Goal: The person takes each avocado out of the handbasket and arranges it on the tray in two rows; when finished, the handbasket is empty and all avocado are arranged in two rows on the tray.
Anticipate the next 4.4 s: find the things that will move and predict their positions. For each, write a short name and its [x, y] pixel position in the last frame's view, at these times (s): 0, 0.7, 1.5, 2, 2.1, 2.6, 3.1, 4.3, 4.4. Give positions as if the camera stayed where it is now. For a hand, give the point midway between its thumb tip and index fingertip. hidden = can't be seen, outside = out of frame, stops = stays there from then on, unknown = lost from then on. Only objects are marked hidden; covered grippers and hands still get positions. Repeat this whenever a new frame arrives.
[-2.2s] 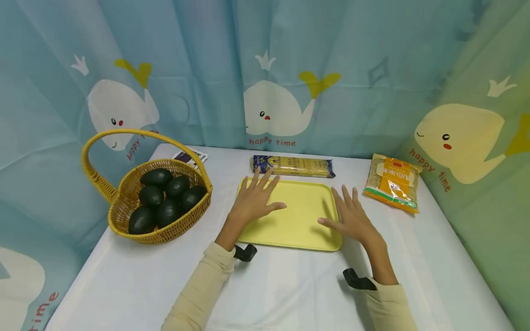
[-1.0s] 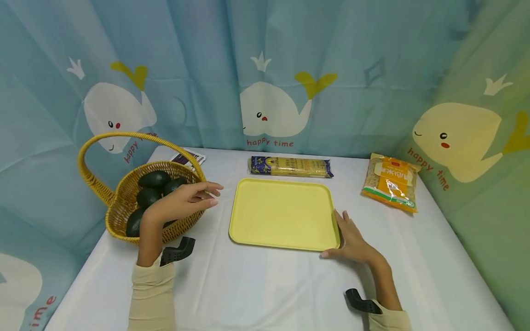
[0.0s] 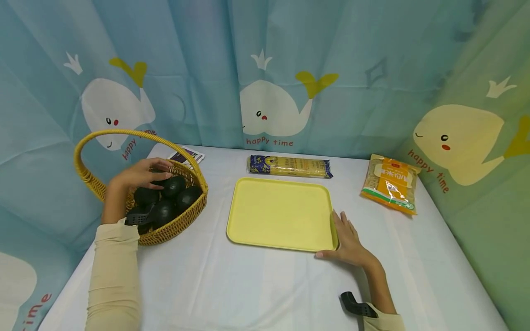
left hand: [182, 170] [183, 177] [189, 182] [188, 181] [187, 180] [187, 180] [184, 175] [189, 192] [190, 194]

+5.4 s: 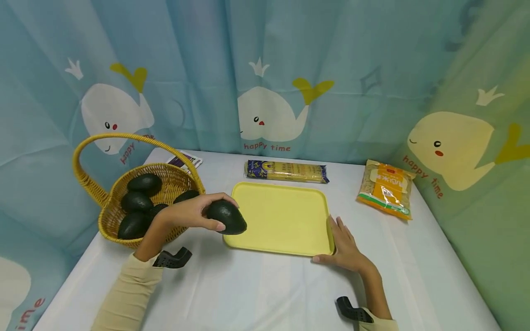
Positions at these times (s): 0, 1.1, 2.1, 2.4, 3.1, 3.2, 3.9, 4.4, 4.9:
dark green avocado: [225, 217] [261, 203] [293, 203] [302, 200] [313, 198] [313, 198] stops
left hand: [241, 217] [271, 192] [306, 196] [315, 194] [325, 191] [326, 191] stops

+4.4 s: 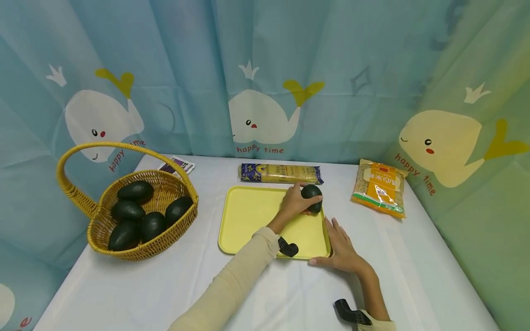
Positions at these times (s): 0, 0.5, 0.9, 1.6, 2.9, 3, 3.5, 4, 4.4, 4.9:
left hand: [324, 190] [325, 190] [324, 190] [324, 190] [309, 192] [307, 194] [298, 204] [282, 207] [249, 202] [207, 195]

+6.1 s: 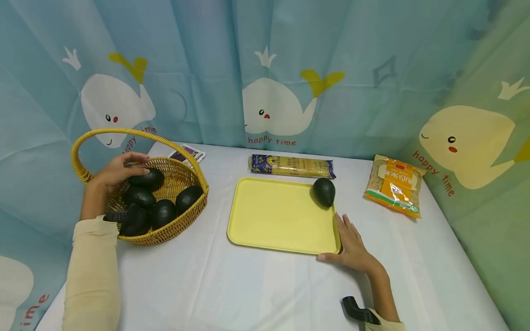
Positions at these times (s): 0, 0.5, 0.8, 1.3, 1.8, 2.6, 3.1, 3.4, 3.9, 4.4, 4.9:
dark green avocado: [146, 178] [146, 178] [147, 179] [152, 181] [152, 181] [154, 171] [153, 168] [153, 169] [156, 172] [159, 176] [166, 184]
left hand: [159, 164] [161, 168] [163, 171] [167, 177] [168, 177] [167, 168] [165, 164] [166, 163] [173, 165] [174, 167] [182, 174]

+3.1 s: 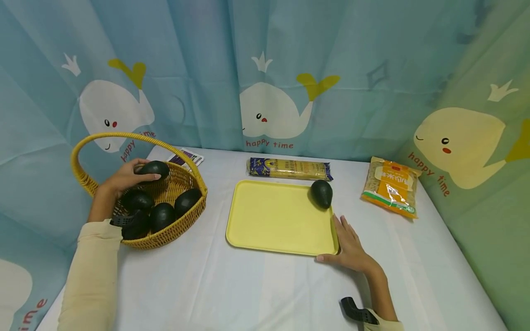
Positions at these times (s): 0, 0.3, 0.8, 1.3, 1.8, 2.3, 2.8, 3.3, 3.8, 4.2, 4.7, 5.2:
dark green avocado: [152, 171] [152, 172] [155, 175] [158, 180] [165, 187] [196, 193] [227, 204] [248, 207] [263, 205] [273, 200] [281, 197] [283, 192]
left hand: [164, 168] [164, 167] [171, 168] [173, 170] [181, 177] [212, 185] [242, 195] [262, 200] [276, 199] [287, 197] [293, 194] [296, 190]

